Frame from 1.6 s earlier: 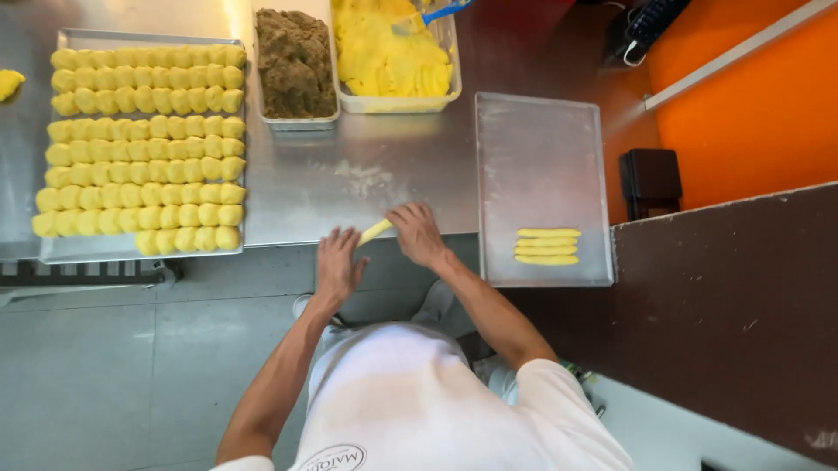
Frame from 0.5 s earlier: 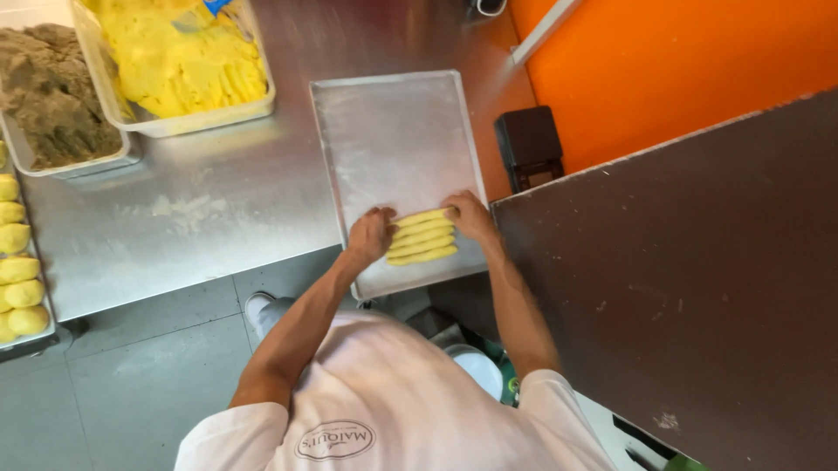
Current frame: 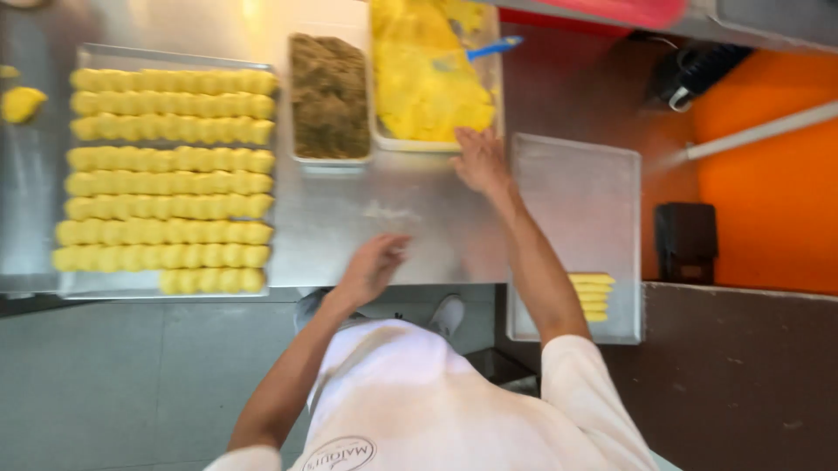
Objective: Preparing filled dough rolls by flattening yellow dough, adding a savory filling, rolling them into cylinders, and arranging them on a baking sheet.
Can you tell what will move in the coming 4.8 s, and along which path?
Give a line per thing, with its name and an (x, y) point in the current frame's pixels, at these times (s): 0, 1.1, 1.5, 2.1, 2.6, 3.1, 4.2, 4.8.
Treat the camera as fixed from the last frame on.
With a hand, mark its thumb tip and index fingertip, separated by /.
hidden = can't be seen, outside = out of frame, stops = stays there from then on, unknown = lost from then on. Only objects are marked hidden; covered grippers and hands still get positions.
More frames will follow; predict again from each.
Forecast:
yellow dough piece: (170, 281) (271, 233) (391, 238) (398, 252) (402, 252) (383, 251) (383, 250) (364, 252)
left hand: (398, 258)/(405, 236) (280, 245)/(270, 222) (391, 231)/(394, 228) (386, 237)/(387, 235) (396, 253)/(399, 235) (364, 248)/(369, 244) (360, 249)/(359, 243) (235, 303)/(232, 289)
right hand: (457, 161)/(458, 138) (529, 156)/(478, 167) (391, 263)/(389, 243) (398, 284)/(400, 257) (395, 287)/(401, 258) (351, 276)/(364, 252) (352, 282)/(376, 252) (325, 277)/(347, 253)

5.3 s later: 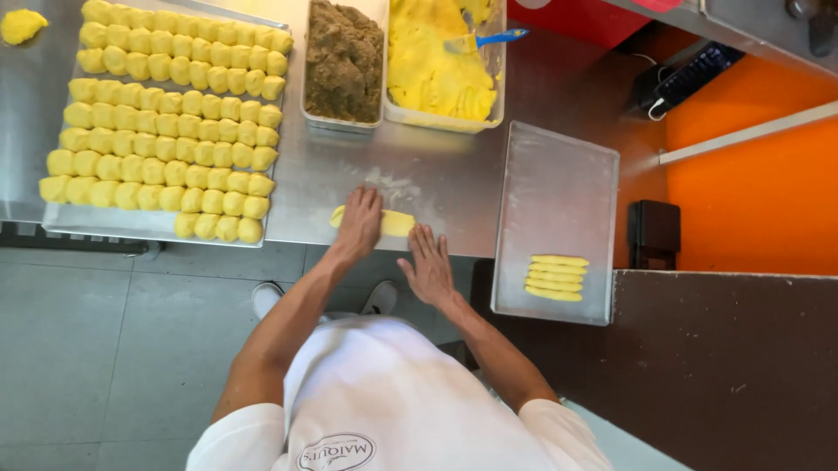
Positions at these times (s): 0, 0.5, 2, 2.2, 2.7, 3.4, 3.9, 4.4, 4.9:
yellow dough piece: (375, 221) (379, 218) (369, 210) (369, 210) (371, 209) (363, 202) stops
left hand: (381, 215)/(385, 199) (367, 207)/(358, 193) (339, 161)/(325, 133) (300, 156)/(292, 134) (236, 262)/(240, 225) (288, 281)/(306, 245) (222, 232)/(243, 201) (148, 176)/(174, 149) (145, 166)/(174, 143)
right hand: (398, 258)/(409, 231) (368, 207)/(385, 199) (342, 132)/(325, 111) (381, 172)/(362, 145) (343, 208)/(334, 182) (409, 230)/(390, 208) (362, 211)/(376, 189) (366, 202)/(391, 197) (355, 201)/(380, 200)

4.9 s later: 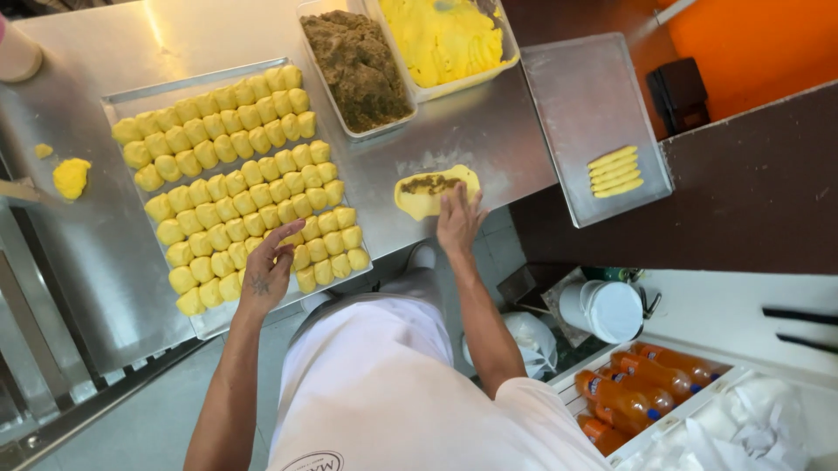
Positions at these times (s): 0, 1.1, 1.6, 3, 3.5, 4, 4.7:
left hand: (288, 254)/(303, 223) (332, 251)/(342, 224) (443, 232)/(447, 204) (374, 256)/(386, 230) (416, 172)/(395, 160) (391, 176)/(388, 179) (427, 172)/(399, 165)
right hand: (441, 196)/(456, 185) (453, 198)/(464, 175) (475, 207)/(466, 172) (413, 223)/(433, 185) (489, 214)/(513, 172) (462, 229)/(453, 195) (468, 238)/(457, 204)

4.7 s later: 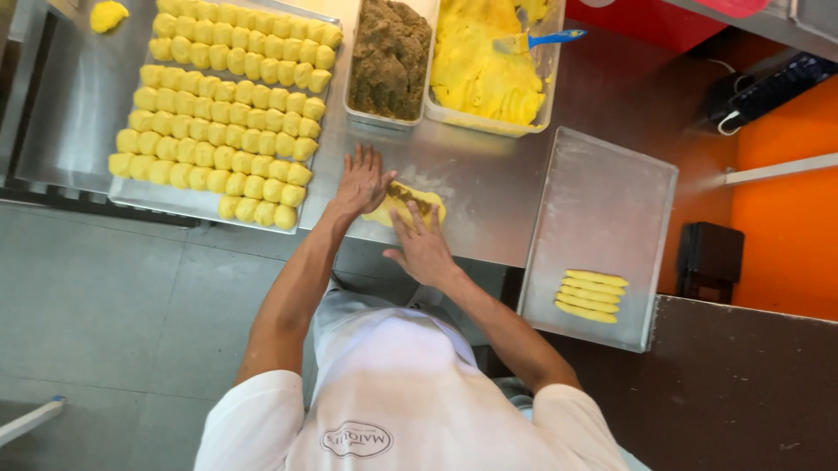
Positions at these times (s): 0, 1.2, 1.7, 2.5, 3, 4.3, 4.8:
yellow dough piece: (403, 205) (419, 217) (424, 233) (551, 256) (608, 264) (601, 271) (601, 271)
yellow dough piece: (228, 207) (228, 207) (228, 207) (228, 207) hidden (215, 185) (423, 206)
left hand: (394, 173)/(376, 153) (405, 280)/(392, 238) (404, 286)/(404, 248) (526, 265)/(533, 254) (574, 264)/(576, 259) (230, 188)/(217, 185) (420, 191)/(422, 192)
right hand: (386, 250)/(393, 212) (416, 254)/(401, 228) (438, 266)/(425, 239) (559, 267)/(559, 248) (623, 274)/(619, 263) (508, 117)/(511, 98) (440, 219)/(434, 210)

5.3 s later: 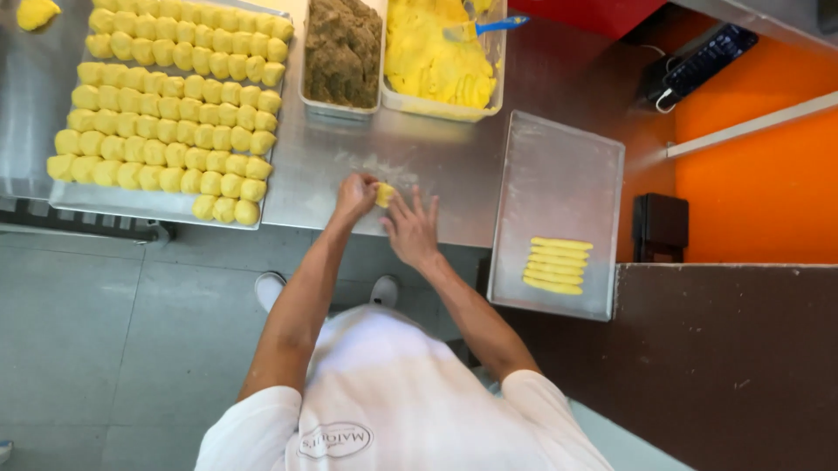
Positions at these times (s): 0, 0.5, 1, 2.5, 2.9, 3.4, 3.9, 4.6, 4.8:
yellow dough piece: (384, 195) (395, 200) (364, 193) (341, 186) (361, 189) (368, 190) (361, 183) (351, 174) (351, 174)
left hand: (378, 187)/(378, 186) (389, 201)/(388, 186) (342, 196)/(346, 188) (312, 203)/(310, 187) (392, 192)/(396, 175) (361, 182)/(355, 170) (336, 139)/(323, 123) (328, 137)/(307, 104) (327, 139)/(308, 105)
right hand: (384, 226)/(390, 204) (390, 225)/(395, 200) (343, 216)/(353, 193) (309, 217)/(319, 192) (403, 227)/(412, 204) (359, 190)/(378, 175) (342, 167)/(356, 136) (347, 116)/(340, 104) (356, 124)/(346, 101)

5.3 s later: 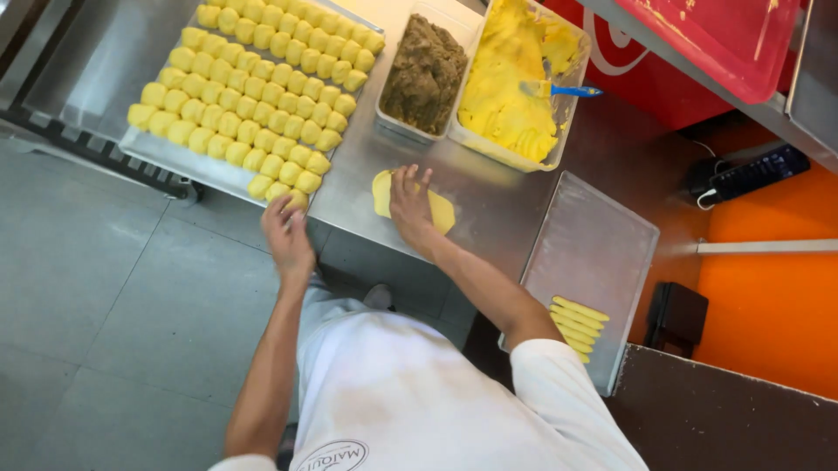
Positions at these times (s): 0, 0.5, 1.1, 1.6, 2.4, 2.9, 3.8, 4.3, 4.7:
left hand: (296, 211)/(288, 195) (251, 300)/(240, 285) (197, 181)/(201, 168) (238, 227)/(236, 212) (288, 156)/(294, 145) (273, 123)/(283, 114) (256, 123)/(268, 114) (292, 154)/(302, 145) (384, 204)/(393, 197)
right hand: (403, 201)/(397, 177) (440, 242)/(429, 218) (427, 143)/(427, 122) (428, 208)/(439, 178) (441, 215)/(435, 202) (430, 205)/(441, 203) (404, 190)/(423, 192) (428, 213)/(427, 192) (450, 232)/(456, 219)

